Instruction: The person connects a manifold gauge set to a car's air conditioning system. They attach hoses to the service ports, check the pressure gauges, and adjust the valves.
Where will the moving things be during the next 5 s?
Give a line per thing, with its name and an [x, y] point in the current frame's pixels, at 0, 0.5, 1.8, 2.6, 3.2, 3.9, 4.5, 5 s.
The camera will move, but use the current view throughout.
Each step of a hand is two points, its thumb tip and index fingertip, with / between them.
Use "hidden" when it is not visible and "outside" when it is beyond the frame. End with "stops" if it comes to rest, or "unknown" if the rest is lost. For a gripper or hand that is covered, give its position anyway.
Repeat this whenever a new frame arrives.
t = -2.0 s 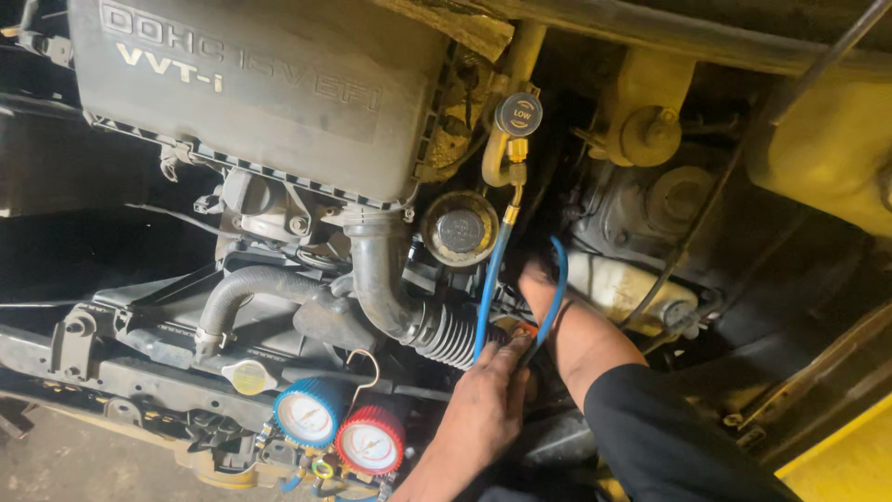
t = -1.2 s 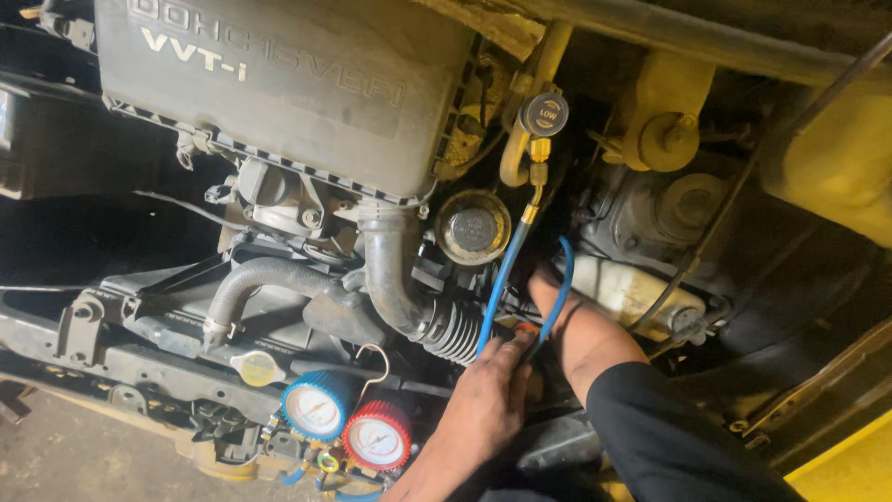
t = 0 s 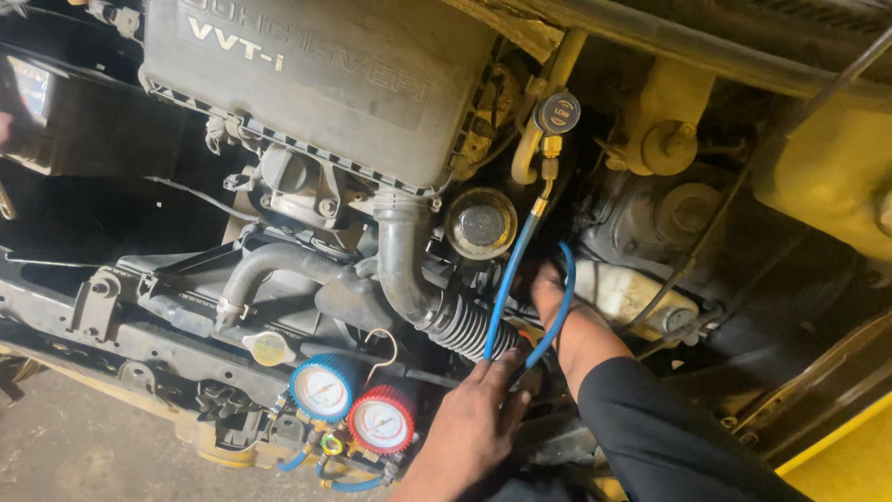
manifold gauge set with red and blue dials: [346, 417] [346, 417] [346, 417] [346, 417] [346, 417] [346, 417] [370, 378] [305, 452]
blue hose with quick coupler: [499, 310] [494, 324] [498, 322] [487, 338] outside stops
blue hose with brass end fitting: [564, 304] [560, 303] [556, 306] [541, 369] [517, 410] outside outside [563, 474]
left hand: [524, 400]/[513, 353] [494, 438]/[477, 388] [501, 423]/[484, 389] [508, 418]/[499, 379] outside outside [374, 378]/[355, 301] [292, 437]/[277, 389]
right hand: [505, 276]/[511, 268] [513, 277]/[518, 267] [510, 275]/[513, 265] [509, 321]/[510, 312] [490, 413]/[472, 422] outside outside [403, 486]/[402, 480]

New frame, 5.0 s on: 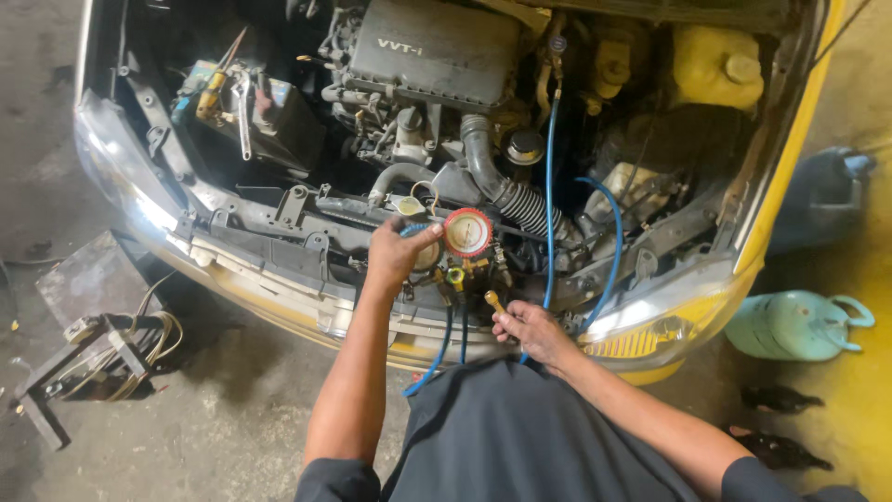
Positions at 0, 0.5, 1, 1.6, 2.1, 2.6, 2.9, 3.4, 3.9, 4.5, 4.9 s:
manifold gauge set with red and blue dials: [447, 250] [452, 268] [464, 272] [472, 282] [475, 284] [475, 287] stops
blue hose with brass end fitting: [613, 276] [625, 259] stops
left hand: [443, 232]/[423, 224] [430, 243]/[417, 243] [445, 250]/[426, 255] [456, 260]/[433, 264] [460, 262]/[437, 264] [460, 265]/[435, 266] [463, 266]/[434, 264] [465, 266]/[438, 266] [469, 266]/[442, 264] [470, 270]/[441, 264] [467, 271]/[441, 274]
right hand: [499, 317]/[495, 324] [492, 307]/[484, 312] [489, 293]/[476, 298] [496, 295]/[480, 298] [498, 301]/[481, 298] [499, 311]/[484, 304] [497, 310]/[480, 302] [499, 300]/[483, 303] [504, 305]/[483, 307] [499, 307]/[481, 310] [496, 308]/[481, 312]

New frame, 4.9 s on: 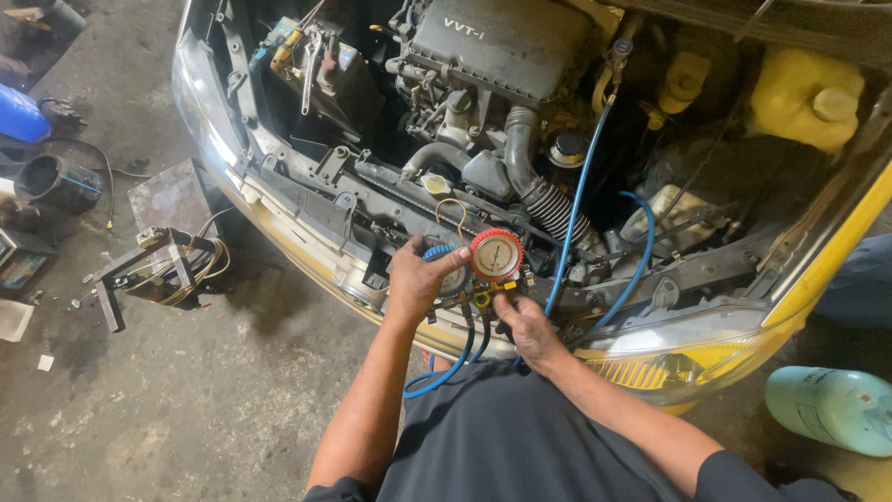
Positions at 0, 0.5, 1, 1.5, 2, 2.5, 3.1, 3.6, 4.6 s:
manifold gauge set with red and blue dials: [474, 272] [468, 270] [449, 256] [463, 255] [475, 251] [478, 245] [483, 238] [489, 227] [568, 266]
blue hose with brass end fitting: [640, 272] [642, 270] [639, 276] [634, 263] [637, 253] [639, 243] [612, 231] [612, 231] [652, 210]
left hand: [468, 252]/[446, 253] [458, 252]/[438, 253] [428, 239]/[414, 242] [441, 235]/[432, 236] [454, 231]/[444, 232] [458, 228]/[446, 233] [461, 219]/[448, 215] [474, 202]/[462, 197] [565, 252]/[536, 243]
right hand: [498, 298]/[486, 300] [495, 287]/[487, 286] [485, 267]/[491, 271] [510, 262]/[506, 280] [514, 268]/[520, 277] [512, 258]/[519, 266] [542, 298]/[544, 288] [617, 455]/[615, 471] [546, 337]/[551, 330]

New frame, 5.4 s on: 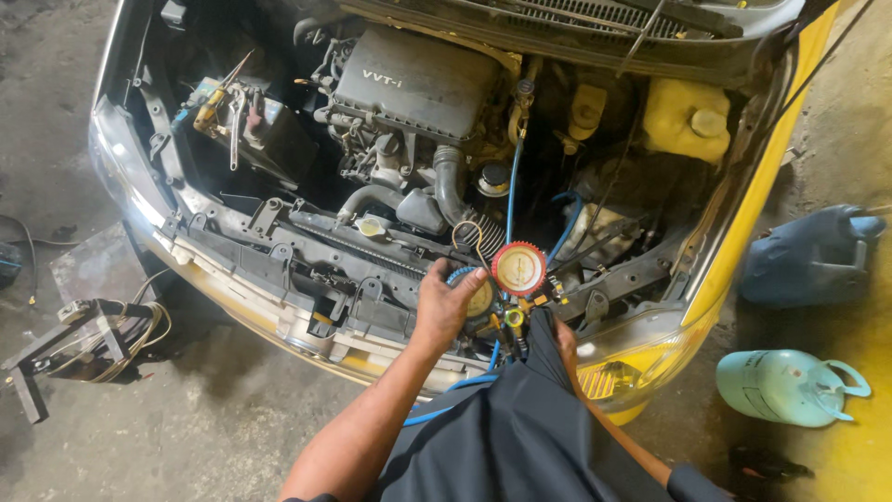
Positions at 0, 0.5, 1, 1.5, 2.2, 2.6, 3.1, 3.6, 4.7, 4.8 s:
manifold gauge set with red and blue dials: [502, 287] [463, 280] [422, 249] [418, 250] [414, 265] [382, 275] [404, 294] [398, 212] [453, 172] [436, 181]
blue hose with brass end fitting: [567, 230] [531, 236] stops
long blue charging hose: [495, 354] [495, 354] [495, 354] [495, 354] [495, 354] [495, 354] [495, 354] [355, 340] [240, 426] [196, 473]
left hand: [486, 271]/[471, 267] [452, 252]/[441, 234] [354, 222]/[363, 232] [348, 248]/[362, 235] [353, 278]/[371, 267] [395, 318]/[402, 309] [406, 337]/[409, 332] [347, 406]/[339, 399] outside outside
right hand: [507, 356]/[508, 340] [499, 275]/[490, 260] [470, 232]/[461, 230] [463, 232]/[456, 228] [458, 237]/[448, 237] [437, 283]/[433, 284] [432, 274]/[421, 263] [447, 195]/[430, 188] [486, 161]/[477, 156] [467, 157]/[461, 155]

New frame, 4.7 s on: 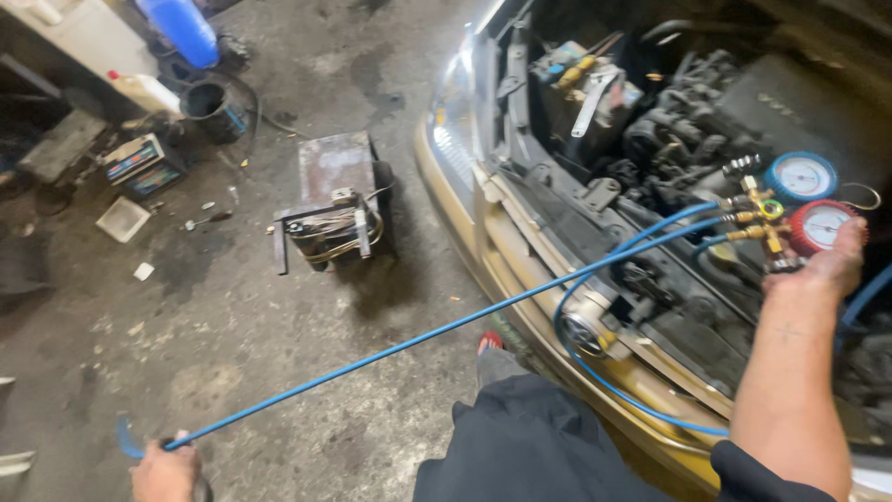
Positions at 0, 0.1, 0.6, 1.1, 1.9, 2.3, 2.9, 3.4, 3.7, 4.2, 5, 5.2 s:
manifold gauge set with red and blue dials: [794, 212] [759, 213] [749, 259] hidden hidden hidden hidden hidden hidden hidden hidden hidden
long blue charging hose: [425, 337] [383, 359] [403, 382] [391, 318] [396, 278] [370, 283] [425, 311] [445, 304] [437, 315] [450, 316] stops
left hand: [187, 427]/[170, 434] [130, 425]/[112, 445] outside [167, 275]/[183, 269] [250, 268]/[267, 270] [240, 263]/[258, 258] [277, 290]/[278, 294] [284, 279]/[289, 282] [281, 278]/[285, 279] [281, 286]/[281, 283] [278, 281]/[283, 274] [275, 282]/[280, 275]
right hand: [865, 218]/[836, 209] [831, 205]/[808, 200] [769, 222]/[751, 230] [611, 223]/[640, 227] [276, 266]/[279, 258] [274, 243]/[277, 248] [292, 271]/[300, 281] [317, 285]/[319, 298] [305, 278]/[308, 289] [316, 290]/[322, 299] stops

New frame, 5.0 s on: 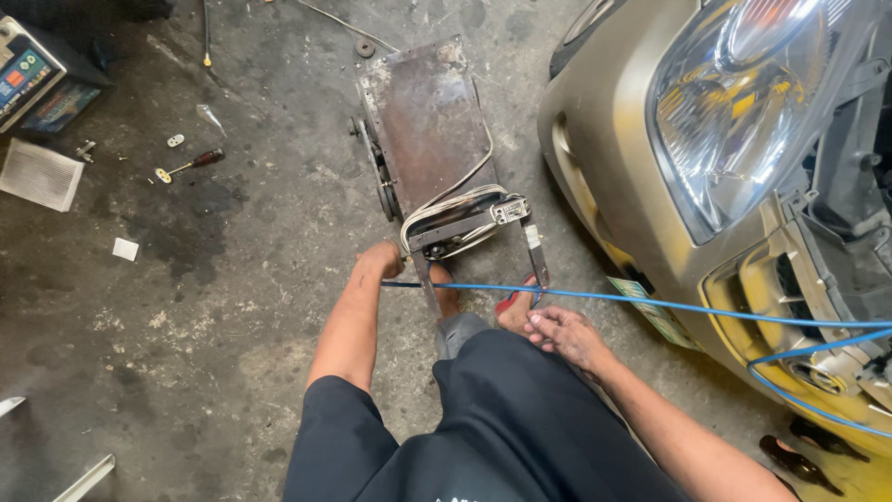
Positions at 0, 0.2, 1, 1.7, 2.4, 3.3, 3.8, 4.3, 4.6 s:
left hand: [400, 269]/[395, 254] [398, 271]/[393, 257] [395, 267]/[393, 257] [394, 263]/[399, 255] [398, 258]/[398, 261] [392, 264]/[392, 263] [402, 266]/[401, 266] [479, 268]/[480, 240] [494, 270]/[495, 243]
right hand: [537, 318]/[530, 320] [538, 316]/[530, 317] [528, 319]/[521, 320] [526, 319]/[520, 321] [529, 319]/[523, 322] [537, 317]/[531, 320] [548, 319]/[541, 324] [650, 334]/[635, 329] [761, 332]/[738, 322]

